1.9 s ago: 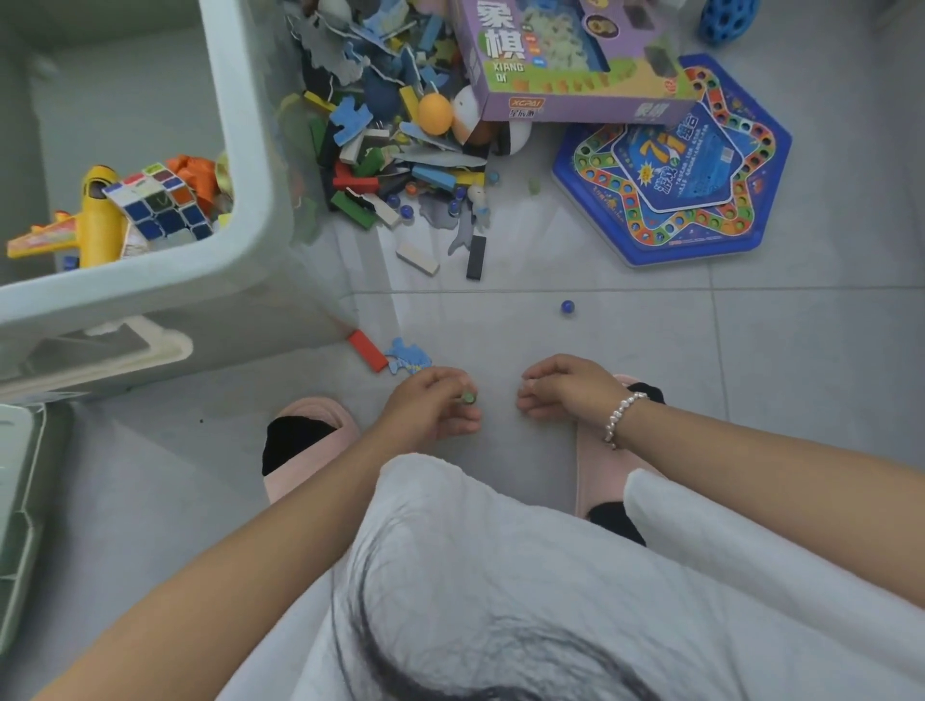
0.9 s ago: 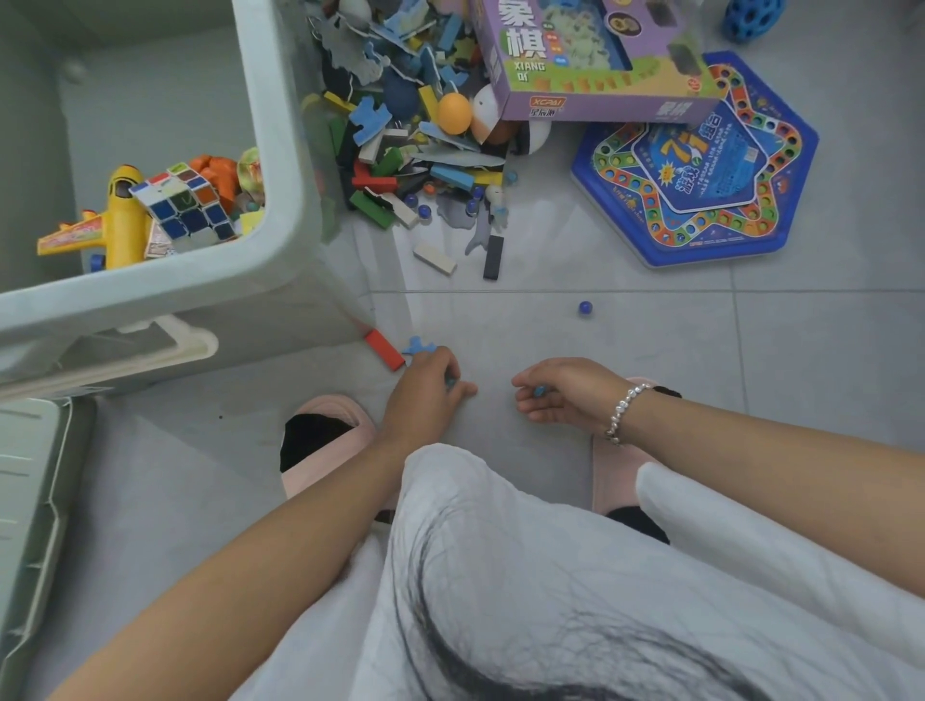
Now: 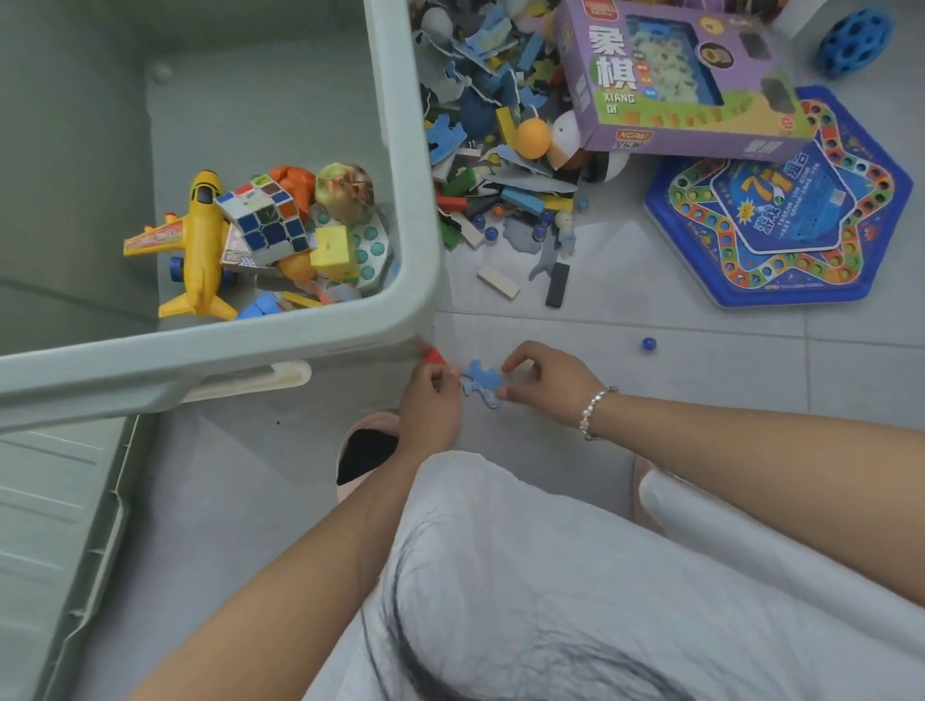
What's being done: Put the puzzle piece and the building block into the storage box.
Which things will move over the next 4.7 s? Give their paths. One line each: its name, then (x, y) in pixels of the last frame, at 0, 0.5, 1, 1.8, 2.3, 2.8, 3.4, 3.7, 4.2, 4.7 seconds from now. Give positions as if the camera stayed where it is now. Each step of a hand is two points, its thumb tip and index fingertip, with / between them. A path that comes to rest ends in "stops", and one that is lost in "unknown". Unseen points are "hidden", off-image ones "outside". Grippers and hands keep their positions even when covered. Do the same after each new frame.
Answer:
red building block: (435, 357) (435, 367) (495, 361) (564, 347) (559, 288) (558, 278) (516, 275) (503, 287) (511, 275) (581, 86)
light blue puzzle piece: (481, 380) (485, 383) (536, 349) (659, 359) (695, 332) (664, 337) hidden hidden hidden hidden
black building block: (556, 285) (556, 285) (556, 285) (556, 285) (556, 285) (556, 285) (511, 268) (496, 279) (504, 270) (568, 105)
left hand: (449, 363)/(452, 373) (451, 362)/(428, 367) (496, 347)/(493, 373) (570, 312)/(575, 339) (577, 276)/(554, 298) (579, 277)/(545, 270) (526, 268)/(528, 278) (511, 274)/(490, 269) (522, 266)/(500, 257) (645, 34)/(627, 99)
right hand: (496, 388)/(506, 368) (483, 396)/(506, 373) (530, 365)/(550, 368) (643, 356)/(636, 335) (661, 328)/(673, 343) (630, 336)/(646, 336) (587, 312)/(584, 319) (558, 290)/(567, 303) (575, 282)/(581, 297) (659, 87)/(666, 120)

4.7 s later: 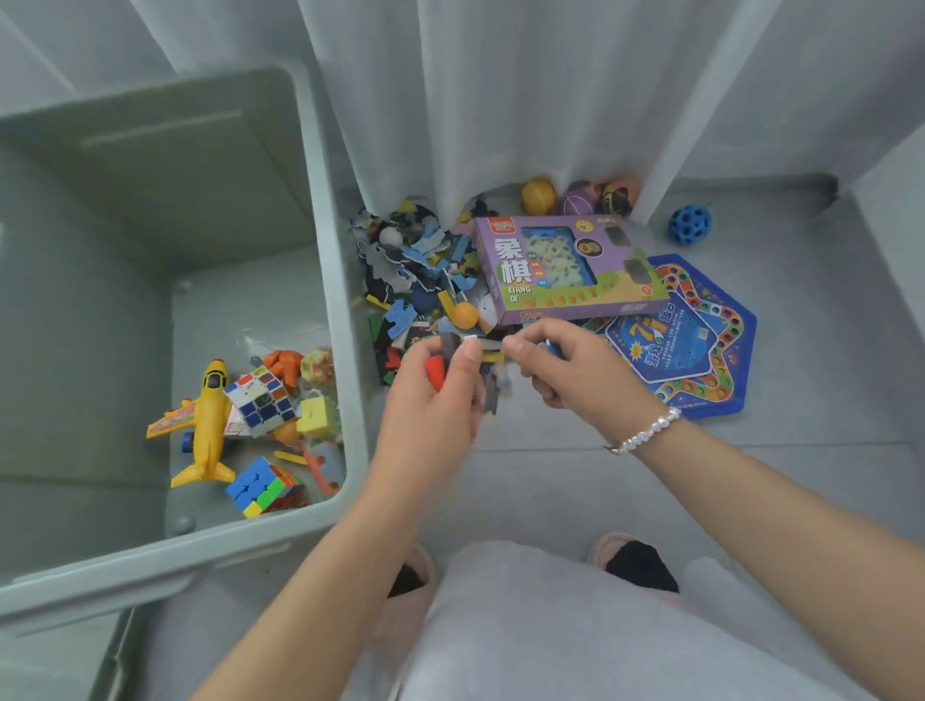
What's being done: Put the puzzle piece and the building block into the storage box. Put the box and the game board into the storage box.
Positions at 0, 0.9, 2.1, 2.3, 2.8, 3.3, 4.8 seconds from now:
purple chess box: (567, 267) (567, 267) (573, 255) (573, 262) (581, 187) (284, 137) (179, 289)
left hand: (473, 332)/(474, 358) (230, 392)/(242, 394) (511, 258)/(491, 270) (517, 281)/(488, 287) (533, 242)/(520, 242) (102, 208)/(145, 198) (276, 232)/(285, 225)
right hand: (501, 337)/(510, 354) (262, 385)/(256, 390) (582, 265)/(583, 270) (572, 287)/(588, 280) (604, 238)/(661, 214) (448, 171)/(469, 160) (384, 282)/(385, 225)

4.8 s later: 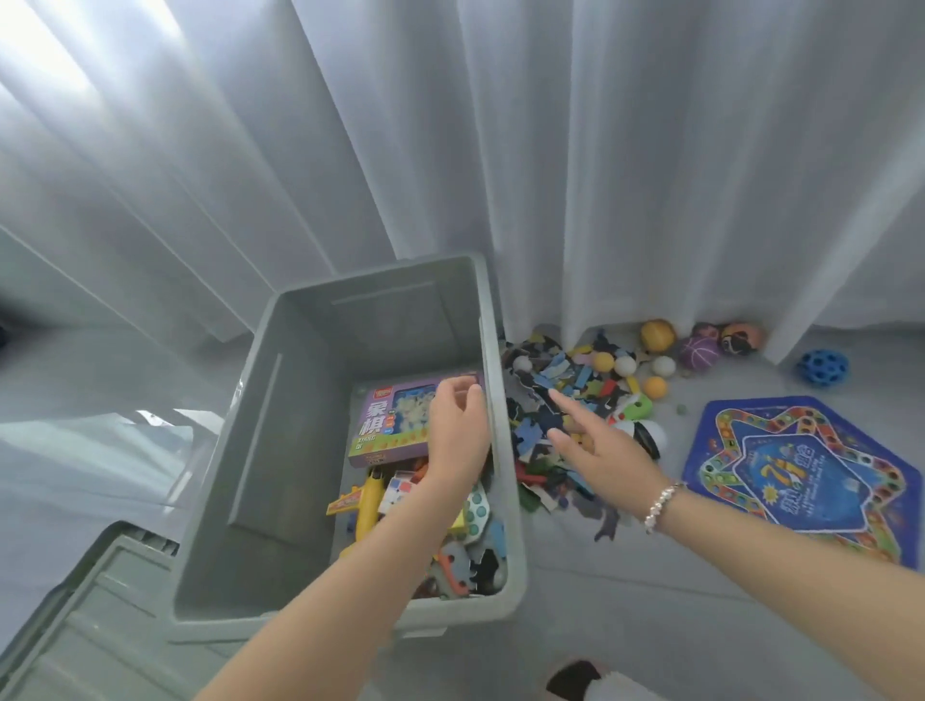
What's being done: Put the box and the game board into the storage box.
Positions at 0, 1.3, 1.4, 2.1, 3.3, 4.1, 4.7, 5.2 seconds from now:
blue hexagonal game board: (802, 484) (797, 484) (793, 480) (872, 447) (867, 461) (793, 416) (550, 334) (407, 408)
left hand: (474, 386)/(477, 378) (714, 460)/(702, 468) (729, 460)/(716, 460) (745, 513)/(734, 500) (684, 409)/(676, 398) (667, 359)/(670, 360) (403, 349)/(421, 364) (341, 469)/(331, 489)
right hand: (548, 427)/(548, 382) (855, 543)/(915, 537) (874, 545)/outside (921, 523)/outside outside (885, 483)/(909, 476) (644, 374)/(661, 357) (459, 382)/(477, 374)

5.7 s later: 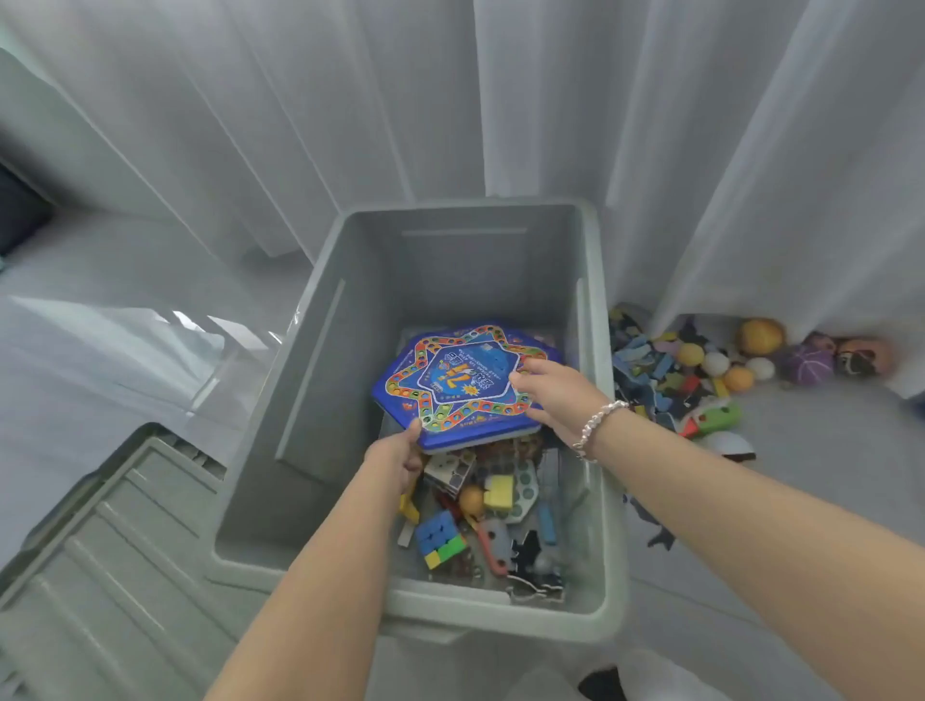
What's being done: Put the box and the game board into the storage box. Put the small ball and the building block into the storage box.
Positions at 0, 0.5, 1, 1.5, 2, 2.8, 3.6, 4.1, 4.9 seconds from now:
white and brown toy ball with puzzle pieces: (727, 448) (727, 448) (727, 448) (727, 448) (720, 456) (714, 470) (725, 466) (754, 402) (465, 394)
orange ping-pong ball: (701, 453) (701, 453) (701, 453) (701, 453) (701, 453) (741, 423) outside hidden hidden
left hand: (423, 421)/(417, 439) (462, 413)/(467, 419) (632, 372)/(648, 356) (686, 398)/(671, 397) (647, 432)/(608, 410) (702, 440)/(677, 435) (737, 463)/(720, 454) (772, 384)/(737, 374) (465, 376)/(452, 367)
right hand: (503, 372)/(519, 356) (594, 404)/(578, 396) (729, 443)/(712, 445) (753, 426)/(742, 426) (697, 462)/(715, 433) (700, 472)/(719, 441) (735, 437)/(710, 461) (766, 380)/(742, 386) (473, 359)/(461, 374)

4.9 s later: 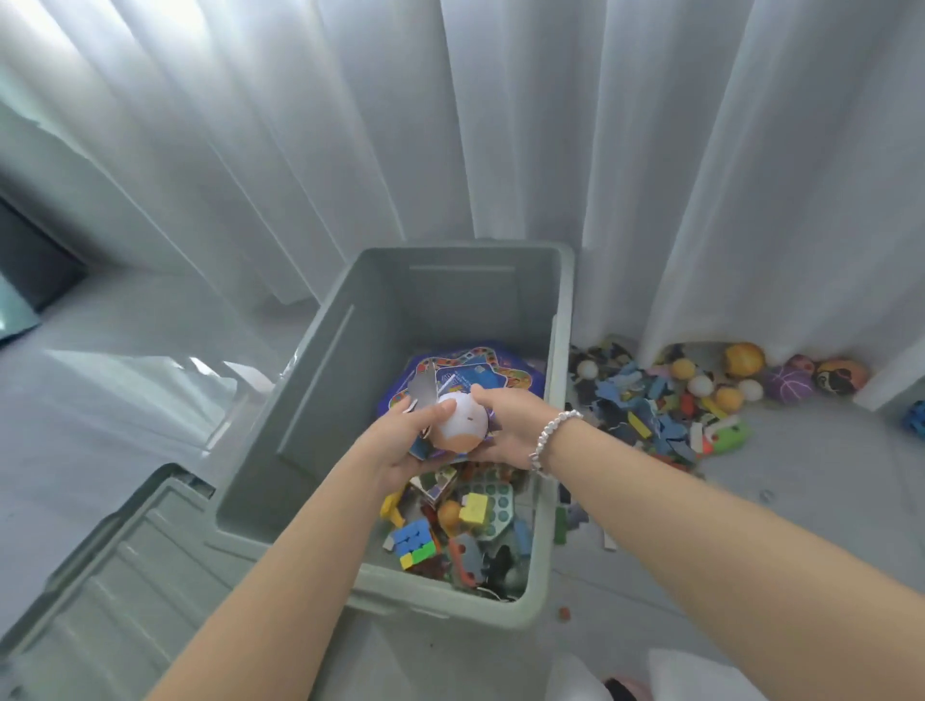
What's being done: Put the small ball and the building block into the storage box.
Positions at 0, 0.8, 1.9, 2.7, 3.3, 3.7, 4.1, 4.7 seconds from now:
pair of blue marbles: (776, 679) (776, 679) (776, 679) (776, 679) (779, 658) (758, 611) (727, 577) hidden
left hand: (457, 405)/(446, 399) (588, 432)/(594, 418) (583, 614)/(578, 587) (578, 573)/(567, 546) (584, 583)/(567, 556) (607, 579)/(599, 567) (682, 575)/(680, 563) (631, 545)/(627, 529)
right hand: (464, 390)/(455, 404) (631, 458)/(614, 469) (728, 694)/(724, 655) outside/(731, 694) (734, 692)/(739, 678) (707, 623)/(704, 617) (670, 551)/(659, 561) (664, 551)/(660, 553)

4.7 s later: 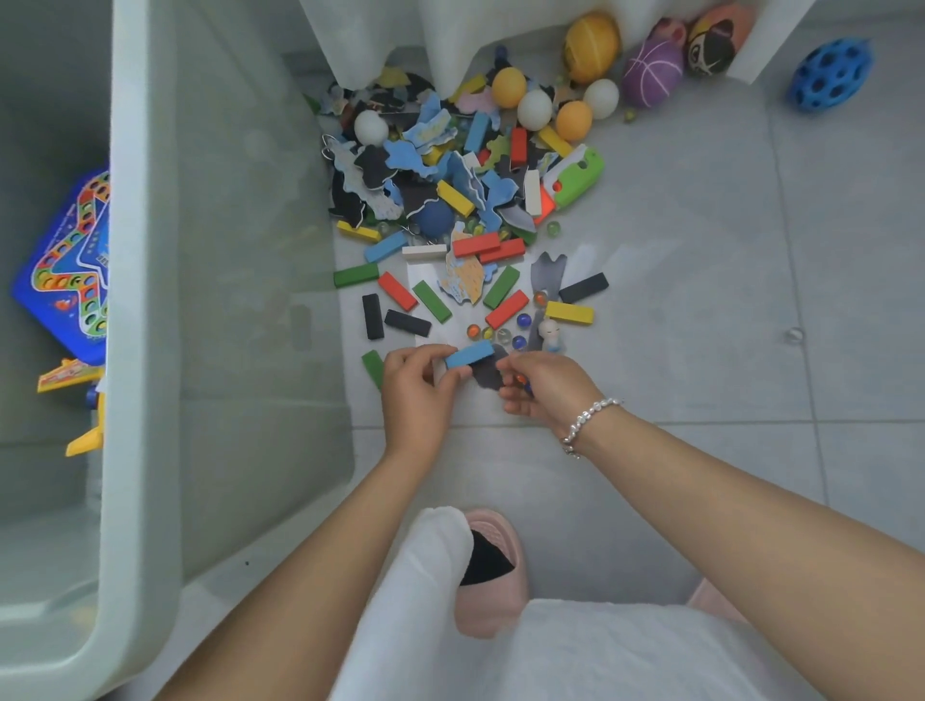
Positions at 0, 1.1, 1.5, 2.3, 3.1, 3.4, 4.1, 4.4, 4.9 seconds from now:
blue building block: (470, 354) (508, 372) (519, 379) (527, 383) (527, 385) (530, 392) hidden hidden hidden
white building block: hidden (488, 374) (502, 378) (511, 383) (512, 385) (509, 395) (551, 384) (535, 382) (519, 373)
green building block: (373, 367) (412, 367) (426, 377) (436, 382) (448, 365) (516, 378) (564, 384) (548, 384) (534, 376)
small dark-backed green puzzle piece: hidden (422, 353) (451, 389) (443, 372) (454, 370) (526, 365) (563, 379) (551, 378) hidden
dark gray puzzle piece: (488, 370) (488, 370) (488, 370) (488, 370) (488, 370) (486, 369) (479, 366) (498, 359) (525, 343)
left hand: (464, 365)/(456, 346) (432, 359)/(413, 341) (457, 372)/(435, 360) (449, 377)/(444, 352) (461, 372)/(447, 362) (519, 352)/(513, 344) (508, 370)/(467, 352) (505, 354)/(483, 349) (480, 298)/(477, 303)
right hand: (504, 359)/(496, 365) (497, 330)/(466, 352) (503, 333)/(482, 353) (512, 341)/(492, 358) (513, 344)/(493, 360) (517, 328)/(489, 341) (549, 336)/(537, 355) (536, 336)/(523, 350) (521, 302)/(503, 322)

